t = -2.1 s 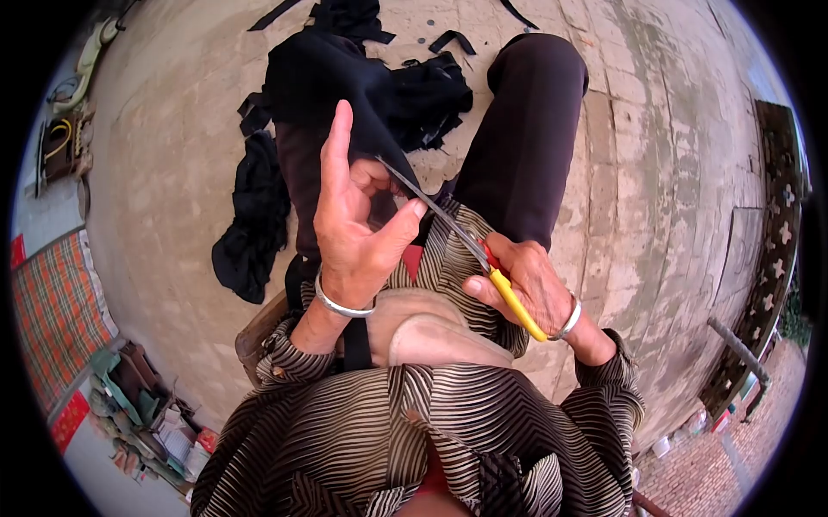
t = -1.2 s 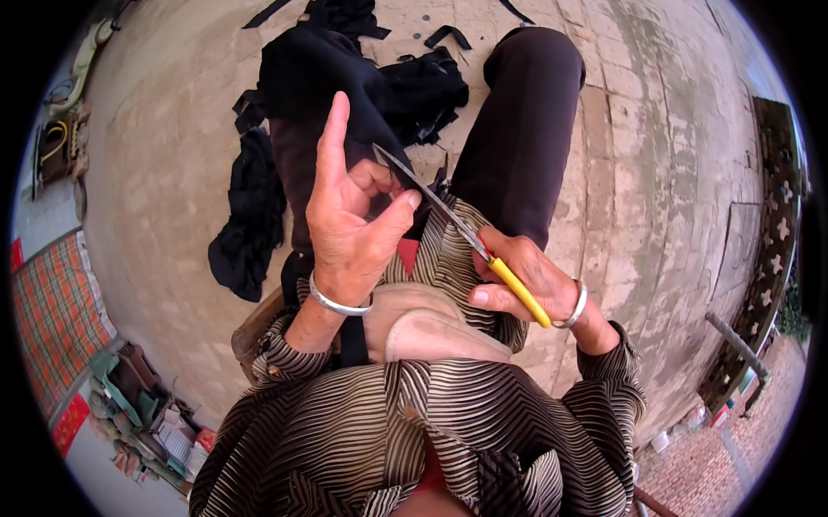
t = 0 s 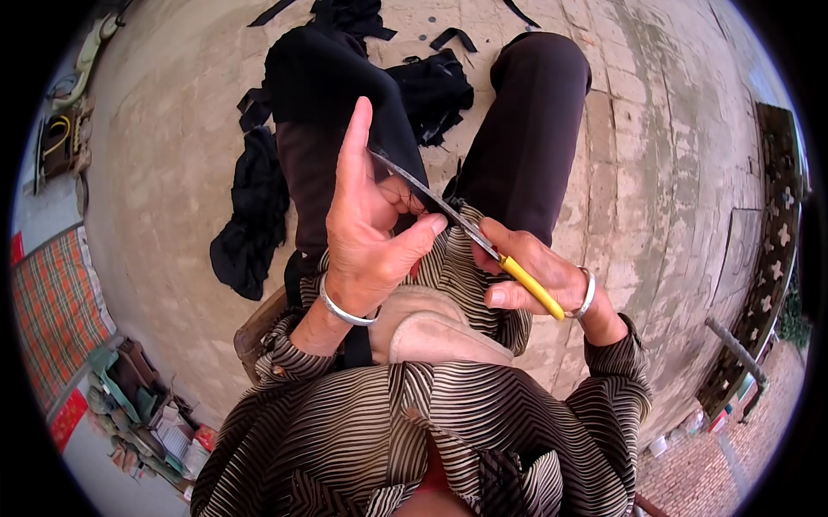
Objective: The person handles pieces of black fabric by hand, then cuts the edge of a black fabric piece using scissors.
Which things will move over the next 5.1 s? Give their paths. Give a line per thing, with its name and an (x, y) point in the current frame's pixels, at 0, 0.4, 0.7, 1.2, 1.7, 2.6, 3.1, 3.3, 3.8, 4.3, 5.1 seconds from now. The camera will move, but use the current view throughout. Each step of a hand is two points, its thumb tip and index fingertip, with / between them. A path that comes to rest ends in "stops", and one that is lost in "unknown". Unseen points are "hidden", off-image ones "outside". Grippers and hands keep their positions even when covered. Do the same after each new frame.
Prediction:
scissors with yellow and red handles: (489, 248) (487, 246) (479, 242) (478, 237) (474, 226) (460, 228) (494, 96) (471, 84) (592, 66) (621, 70) hidden
wide black fabric panel: (360, 85) (357, 83) (359, 83) (362, 82) (367, 79) (393, 85) (397, 88) (385, 86) (459, 90) (472, 104) (648, 83)
right hand: (483, 309)/(484, 256) (475, 284)/(491, 268) (470, 301)/(483, 256) (458, 275)/(476, 256) (452, 263)/(468, 247) (445, 278)/(474, 240) (444, 128)/(495, 104) (435, 117)/(464, 102) (551, 121)/(558, 109) (581, 121)/(586, 104) unknown

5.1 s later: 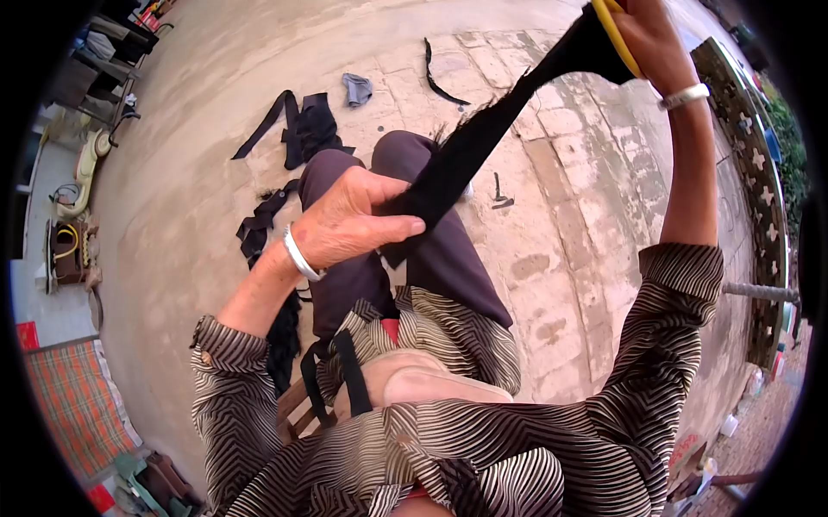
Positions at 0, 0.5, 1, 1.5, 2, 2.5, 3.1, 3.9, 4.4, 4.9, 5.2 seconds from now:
scissors with yellow and red handles: (613, 32) (268, 151) (397, 113) (508, 315) (513, 336) (500, 321) (485, 305) (483, 313) (473, 302) (475, 306) (470, 302)
wide black fabric panel: (481, 136) (396, 199) (389, 199) (400, 199) (409, 203) (407, 201) (404, 199) stops
left hand: (422, 226)/(421, 226) (434, 251)/(438, 256) (425, 255)/(423, 262) (407, 243)/(432, 262) (430, 272)/(425, 279) (432, 277)/(429, 283) stops
right hand: outside (300, 129)/(280, 119) (379, 140)/(400, 130) (502, 342)/(522, 340) (506, 360)/(528, 356) (492, 343)/(519, 340) (476, 327)/(504, 325) (473, 337)/(502, 331) (464, 326)/(495, 328) (467, 325)/(499, 331) (461, 329)/(490, 331)

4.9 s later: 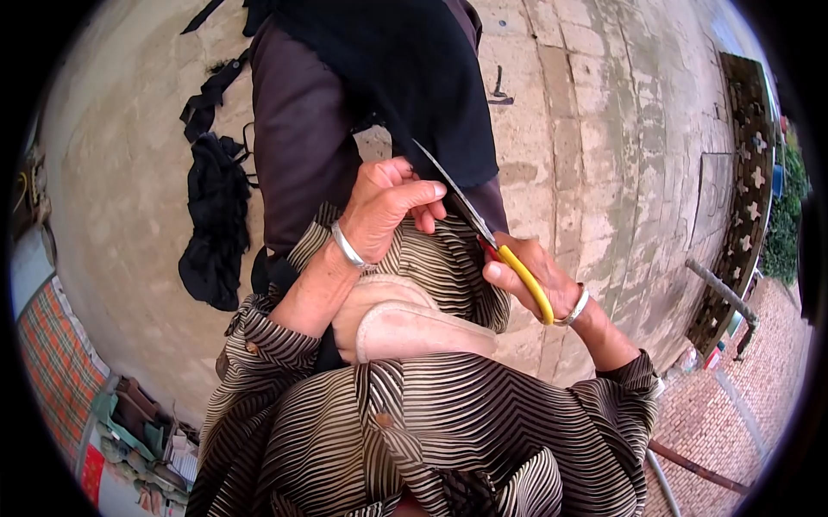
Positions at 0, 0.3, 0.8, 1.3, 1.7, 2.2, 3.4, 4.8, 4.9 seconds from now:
scissors with yellow and red handles: (488, 237) (486, 232) (487, 228) (486, 235) (487, 236) (479, 226) (475, 219) (459, 199) (460, 199)
wide black fabric panel: (411, 75) (410, 74) (411, 74) (413, 72) (415, 73) (411, 70) (411, 72) (396, 69) (396, 67)
left hand: (439, 186)/(436, 194) (443, 190)/(438, 197) (442, 185)/(437, 182) (436, 176)/(401, 102) (439, 180)/(407, 104) (440, 182)/(402, 98) (426, 168)/(388, 88) (426, 168)/(364, 76) (424, 167)/(365, 75)
right hand: (478, 264)/(508, 270) (477, 275)/(499, 270) (475, 249)/(507, 270) (473, 255)/(504, 270) (472, 286)/(495, 271) (460, 261)/(496, 260) (460, 243)/(495, 258) (440, 235)/(471, 233) (443, 223)/(473, 237)

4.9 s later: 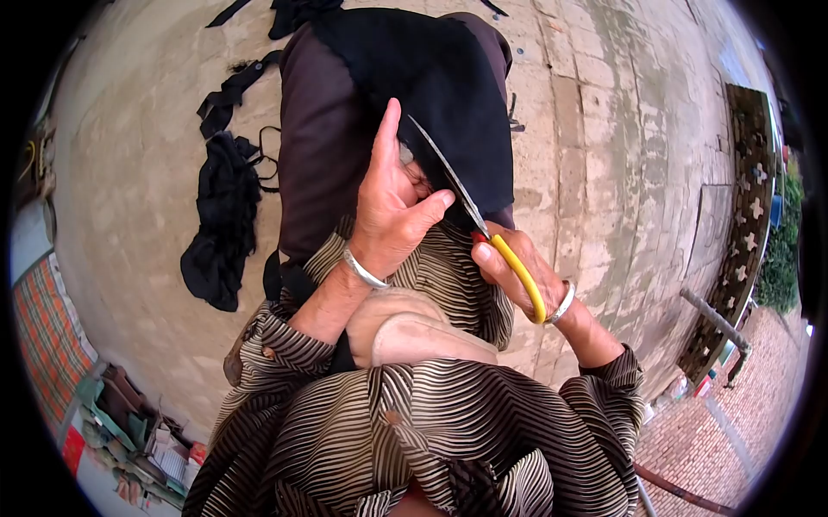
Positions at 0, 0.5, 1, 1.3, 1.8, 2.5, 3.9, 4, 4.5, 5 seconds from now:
scissors with yellow and red handles: (481, 226) (482, 227) (476, 223) (476, 223) (469, 214) (469, 213) (453, 196) (458, 198) (457, 199) (447, 195)
wide black fabric panel: (437, 98) (436, 90) (433, 92) (431, 90) (431, 92) (433, 92) (419, 92) (423, 94) (430, 90) (434, 91)
left hand: (456, 195)/(406, 101) (431, 164)/(413, 104) (436, 174)/(397, 92) (436, 177)/(395, 89) (434, 178)/(378, 84) (413, 150)/(390, 89) (412, 158)/(357, 73) (415, 162)/(361, 73) (396, 128)/(380, 71) (396, 135)/(372, 67)
right hand: (466, 248)/(489, 261) (467, 248)/(497, 262) (460, 266)/(483, 255) (455, 253)/(487, 254) (449, 258)/(478, 242) (449, 239)/(487, 247) (431, 229)/(471, 230) (436, 223)/(477, 237) (436, 221)/(479, 236) (432, 248)/(459, 237)

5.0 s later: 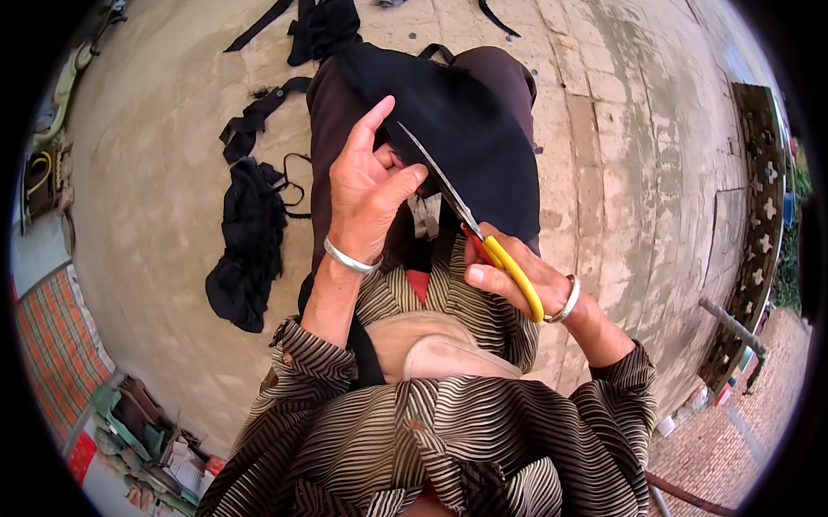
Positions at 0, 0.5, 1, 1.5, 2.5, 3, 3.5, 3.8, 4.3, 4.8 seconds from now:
scissors with yellow and red handles: (474, 226) (469, 220) (463, 215) (462, 209) (459, 219) (459, 220) (450, 212) (444, 210) (440, 199) (439, 201)
wide black fabric panel: (458, 128) (451, 124) (450, 124) (447, 119) (446, 122) (433, 120) (422, 120) stops
left hand: (425, 171)/(399, 105) (428, 178)/(397, 103) (427, 178)/(376, 96) (415, 161)/(381, 86) (406, 160)/(376, 98) (401, 165)/(371, 96) (397, 171)/(364, 95) (397, 173)/(359, 94) (394, 175)/(331, 93) (374, 148)/(352, 98)
right hand: (461, 277)/(484, 263) (451, 247)/(485, 258) (446, 250)/(479, 249) (447, 225)/(476, 251) (444, 242)/(477, 256) (444, 262)/(470, 250) (433, 233)/(466, 239) (428, 246)/(465, 243) (420, 219)/(458, 236) (422, 219)/(463, 239)

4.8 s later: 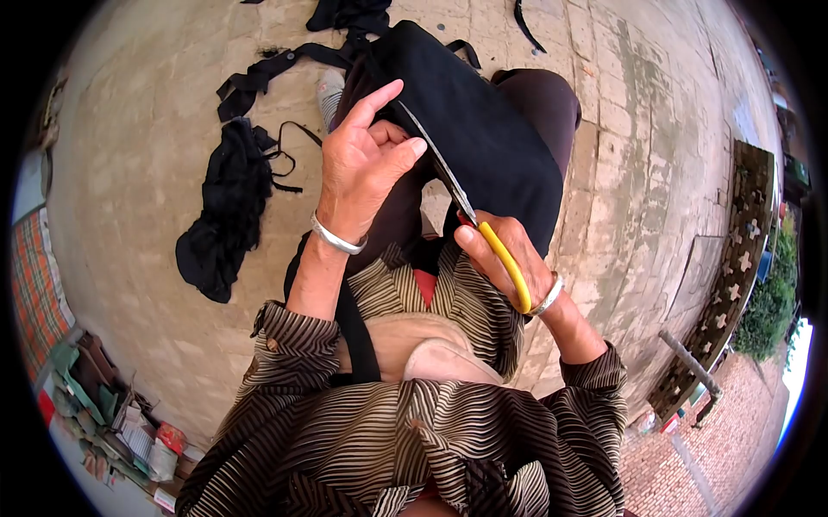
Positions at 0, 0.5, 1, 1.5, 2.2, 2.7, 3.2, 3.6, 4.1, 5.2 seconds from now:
scissors with yellow and red handles: (470, 213) (465, 207) (461, 207) (458, 197) (457, 198) (455, 192) (454, 190) (445, 180) (442, 176) (435, 159)
left hand: (420, 147)/(404, 86) (429, 151)/(405, 75) (426, 159)/(394, 72) (421, 163)/(380, 70) (418, 136)/(397, 70) (418, 141)/(387, 61) (415, 144)/(377, 59) (413, 145)/(365, 58) (412, 147)/(364, 61) (411, 149)/(360, 64)
right hand: (454, 230)/(483, 254) (449, 246)/(467, 242) (448, 229)/(468, 249) (441, 224)/(467, 233) (433, 228)/(470, 232) (434, 231)/(456, 230) (437, 211)/(463, 229) (434, 202)/(447, 221) (433, 199)/(449, 218) (419, 172)/(449, 205)

